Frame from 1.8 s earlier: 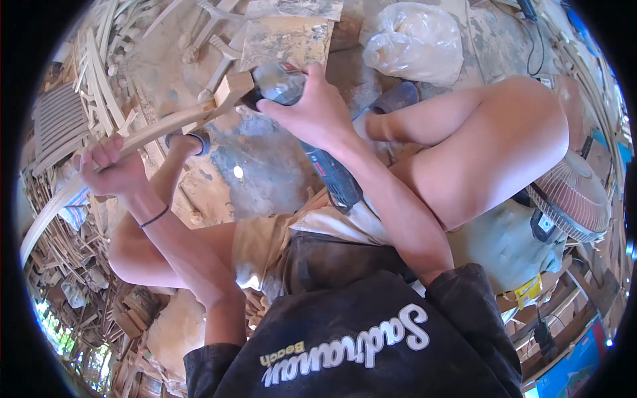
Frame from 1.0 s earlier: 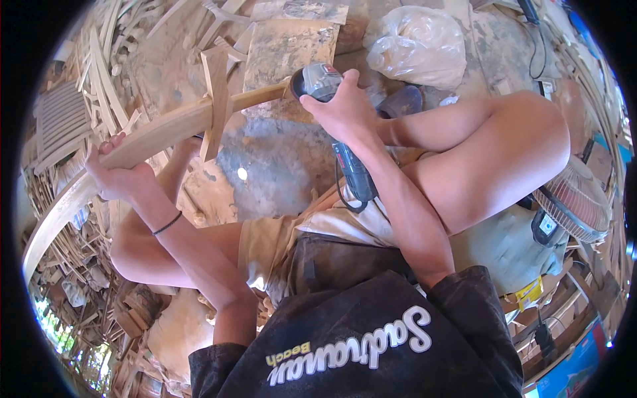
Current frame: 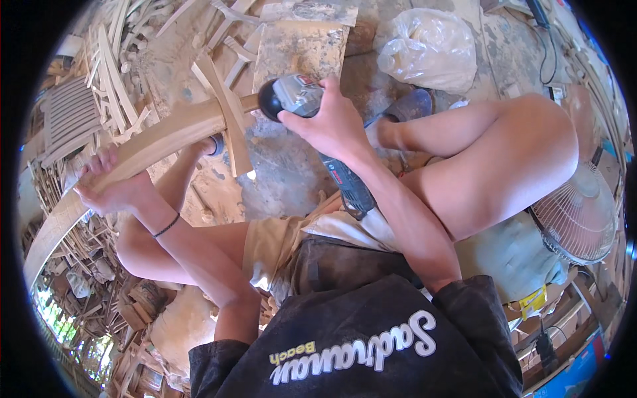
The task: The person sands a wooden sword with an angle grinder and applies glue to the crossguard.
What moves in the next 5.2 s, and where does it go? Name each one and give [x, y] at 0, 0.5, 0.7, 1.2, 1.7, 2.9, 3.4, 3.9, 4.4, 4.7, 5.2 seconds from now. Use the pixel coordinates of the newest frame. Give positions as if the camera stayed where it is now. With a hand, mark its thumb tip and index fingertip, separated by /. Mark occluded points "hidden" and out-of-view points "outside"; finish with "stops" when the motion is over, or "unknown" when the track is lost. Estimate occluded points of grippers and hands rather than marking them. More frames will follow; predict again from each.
angle grinder: [324, 144] [323, 141] [317, 144] [327, 141] [335, 145] [431, 66] [338, 115] [357, 94] [332, 89] [332, 82] [347, 74]
left hand: [79, 187]/[88, 173] [75, 187]/[85, 172] [73, 188]/[85, 173] [80, 168]/[94, 177] [81, 168]/[89, 187] unknown
right hand: [284, 118]/[324, 88] [281, 111]/[324, 84] [278, 119]/[320, 86] [286, 110]/[332, 85] [294, 111]/[335, 89] [357, 73]/outside [311, 142]/[301, 65] [320, 112]/[293, 29] [301, 123]/[302, 46] [301, 116]/[302, 38] [309, 111]/[318, 27]

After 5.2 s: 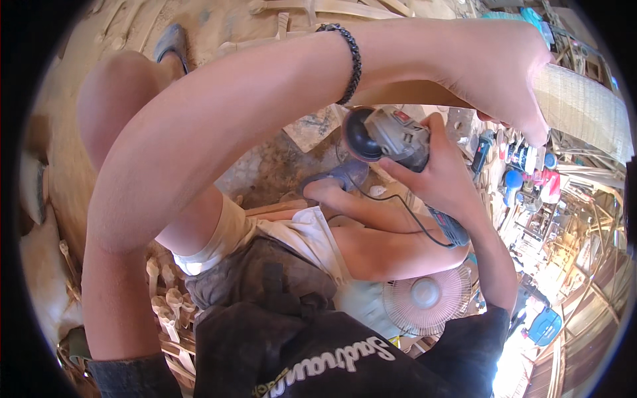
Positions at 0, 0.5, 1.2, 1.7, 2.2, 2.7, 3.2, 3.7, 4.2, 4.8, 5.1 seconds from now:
wooden sword: [563, 98] [561, 106] [563, 87] [551, 71] [543, 57] [550, 91] [551, 88] [543, 72] [533, 41] [512, 15] [533, 56]
angle grinder: [420, 167] [428, 164] [433, 173] [428, 170] [446, 187] [413, 161] [429, 156] [424, 161] [440, 169] [453, 171] [443, 180]
left hand: [539, 147]/[518, 110] [517, 140]/[495, 107] [537, 114]/[523, 100] [538, 103]/[522, 90] [546, 100]/[515, 60] [518, 139]/[509, 95] [542, 152]/[533, 105] [528, 121]/[519, 86] [531, 88]/[531, 49] [533, 49]/[525, 22] [554, 116]/[537, 83]
right hand: [385, 164]/[421, 128] [392, 149]/[425, 120] [402, 168]/[434, 135] [398, 166]/[432, 134] [415, 183]/[447, 152] [378, 166]/[409, 119] [396, 140]/[425, 95] [394, 159]/[427, 126] [409, 161]/[446, 137] [425, 160]/[462, 142] [409, 171]/[447, 145]

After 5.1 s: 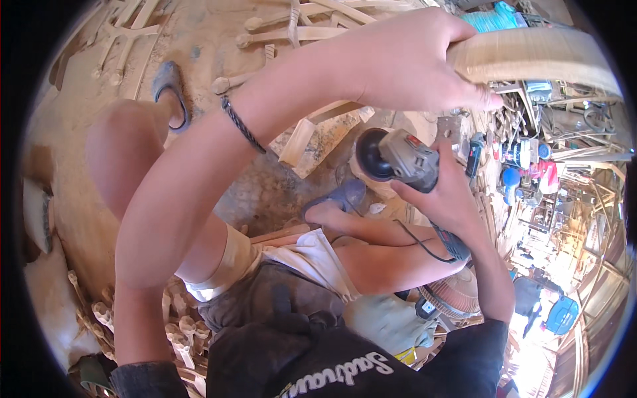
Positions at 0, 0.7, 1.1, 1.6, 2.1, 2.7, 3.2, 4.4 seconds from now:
wooden sword: [488, 57] [486, 68] [481, 53] [484, 52] [481, 41] [476, 34] [465, 20] [469, 27]
angle grinder: [430, 187] [388, 158] [398, 148] [394, 151] [395, 150] [415, 142] [419, 168] [392, 143]
left hand: [512, 108]/[497, 80] [479, 108]/[473, 101] [474, 100]/[471, 91] [473, 98]/[472, 88] [474, 83]/[472, 77] [490, 84]/[479, 76] [508, 37]/[493, 38] [489, 56]/[475, 66]
right hand: [397, 184]/[430, 154] [354, 167]/[368, 115] [367, 151]/[399, 106] [357, 155]/[386, 110] [361, 153]/[392, 111] [383, 143]/[417, 109] [383, 170]/[417, 128] [360, 149]/[387, 106]

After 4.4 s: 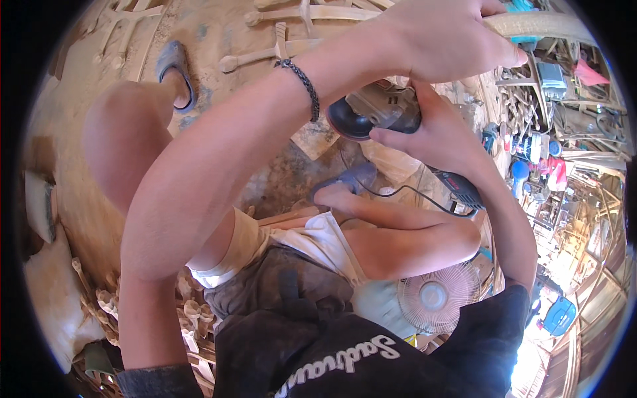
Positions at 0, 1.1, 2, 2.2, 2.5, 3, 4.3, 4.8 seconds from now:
wooden sword: [510, 24] [503, 12] [373, 72] [383, 32] outside [201, 3] [191, 14] [222, 2]
angle grinder: [414, 131] [417, 140] [440, 119] [452, 137] [400, 170] [408, 172] [392, 174] [392, 174]
left hand: [528, 57]/[512, 65] [522, 41]/[510, 46] [505, 43]/[502, 44] outside unknown
right hand: [380, 135]/[410, 92] [377, 142]/[409, 102] [411, 109]/[449, 91] [435, 109]/[471, 107] [404, 143]/[418, 146] [416, 148]/[427, 151] [391, 148]/[406, 144] [389, 150]/[404, 145]

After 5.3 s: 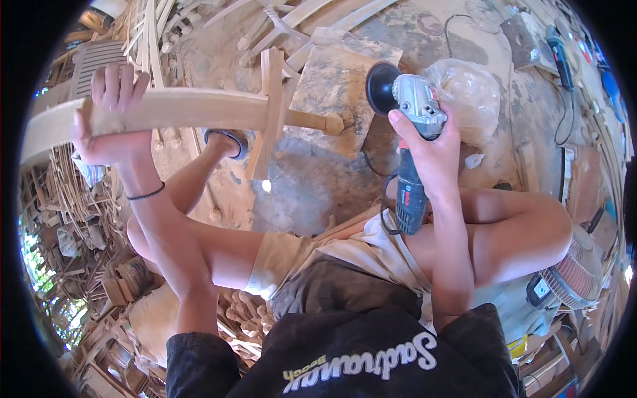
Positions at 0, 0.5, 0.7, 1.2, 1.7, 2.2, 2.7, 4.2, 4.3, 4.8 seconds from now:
wooden sword: [164, 107] [167, 138] [169, 134] [171, 133] [159, 110] [167, 101] [157, 118] outside outside [194, 37]
angle grinder: [416, 147] [339, 127] [341, 127] [334, 124] [384, 144] [401, 147] [389, 142] [465, 94] [488, 89] [538, 86]
left hand: [81, 118]/[97, 100] [98, 173]/[91, 146] [101, 171]/[94, 141] [98, 170]/[92, 141] [78, 107]/[96, 87] [92, 59]/[74, 79] [86, 86]/[65, 110] unknown
right hand: [391, 114]/[420, 103] [306, 96]/[341, 87] [313, 91]/[346, 87] [307, 97]/[340, 88] [377, 96]/[388, 101] [402, 97]/[407, 102] [370, 111]/[392, 99] [410, 86]/[440, 34] [435, 67]/[466, 30] [532, 26]/[520, 24]

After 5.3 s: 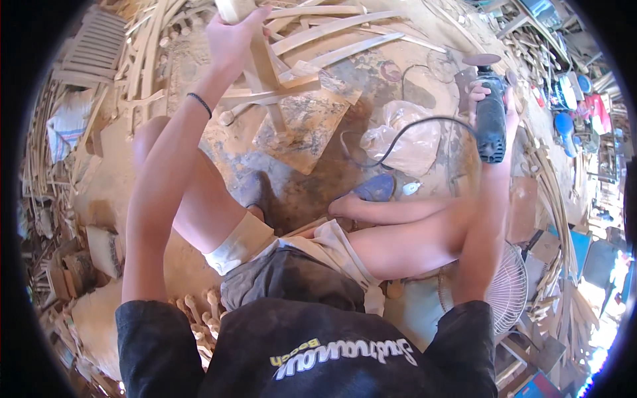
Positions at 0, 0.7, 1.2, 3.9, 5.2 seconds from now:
wooden sword: [254, 45] [218, 49] [214, 60] [226, 52] [252, 61]
angle grinder: [490, 107] [389, 128] [350, 159] [323, 163] [326, 166]
left hand: [258, 13]/[252, 7] [208, 17]/[204, 22] [195, 29]/[195, 32] [208, 19]/[214, 24] [165, 110]/[166, 118]
right hand: [511, 86]/[483, 77] [392, 110]/[403, 112] [347, 141]/[366, 140] [306, 150]/[335, 132] [311, 145]/[342, 131]

